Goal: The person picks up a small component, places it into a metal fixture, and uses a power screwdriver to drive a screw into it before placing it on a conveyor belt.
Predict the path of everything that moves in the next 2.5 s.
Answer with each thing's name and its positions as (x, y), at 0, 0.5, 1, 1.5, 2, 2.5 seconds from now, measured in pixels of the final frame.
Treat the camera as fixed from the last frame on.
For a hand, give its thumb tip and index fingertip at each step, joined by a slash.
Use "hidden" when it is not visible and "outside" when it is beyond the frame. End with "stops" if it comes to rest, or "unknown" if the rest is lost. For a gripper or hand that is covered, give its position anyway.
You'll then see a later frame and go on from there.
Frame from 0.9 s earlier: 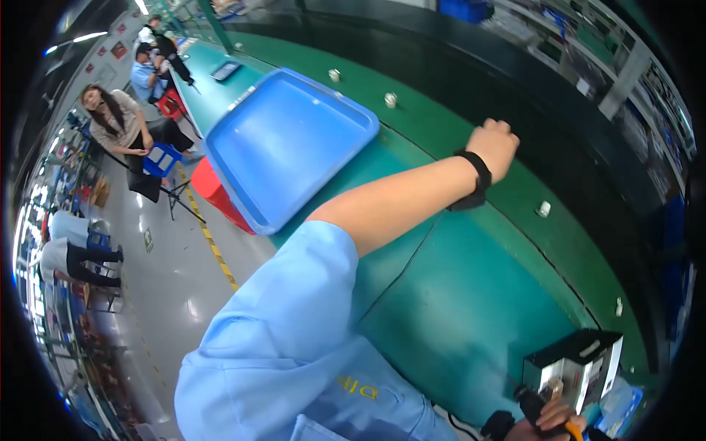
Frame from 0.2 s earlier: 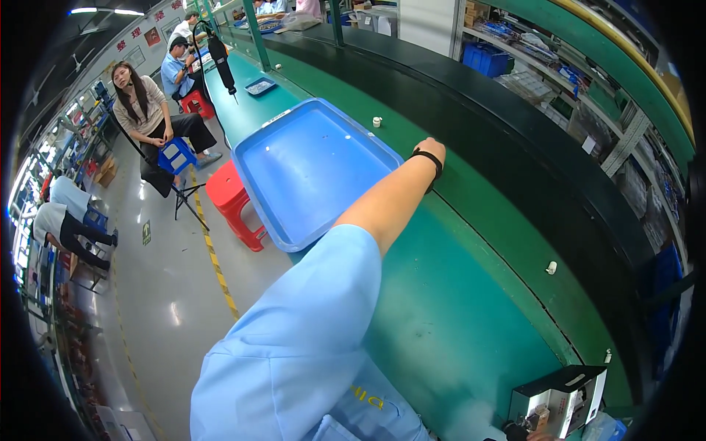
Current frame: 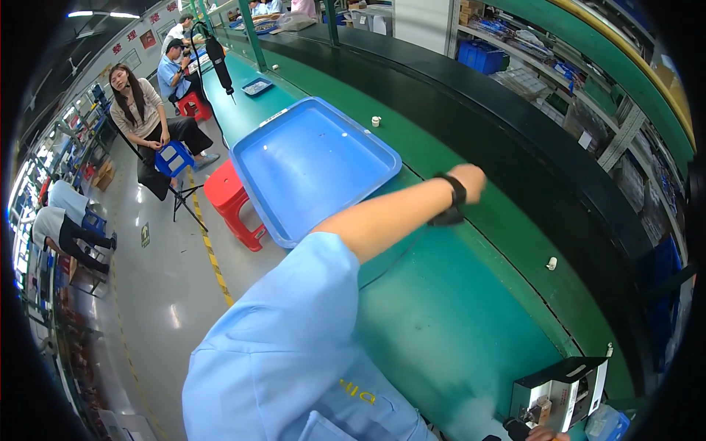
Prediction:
small white and metal component: (464, 285) (478, 378) (479, 383) (479, 387) stops
black and orange power screwdriver: (529, 435) outside outside (561, 431) (534, 420) (531, 410)
left hand: (471, 196)/(475, 193) (466, 388)/(473, 382) (471, 388)/(472, 387) (469, 392)/(475, 389) stops

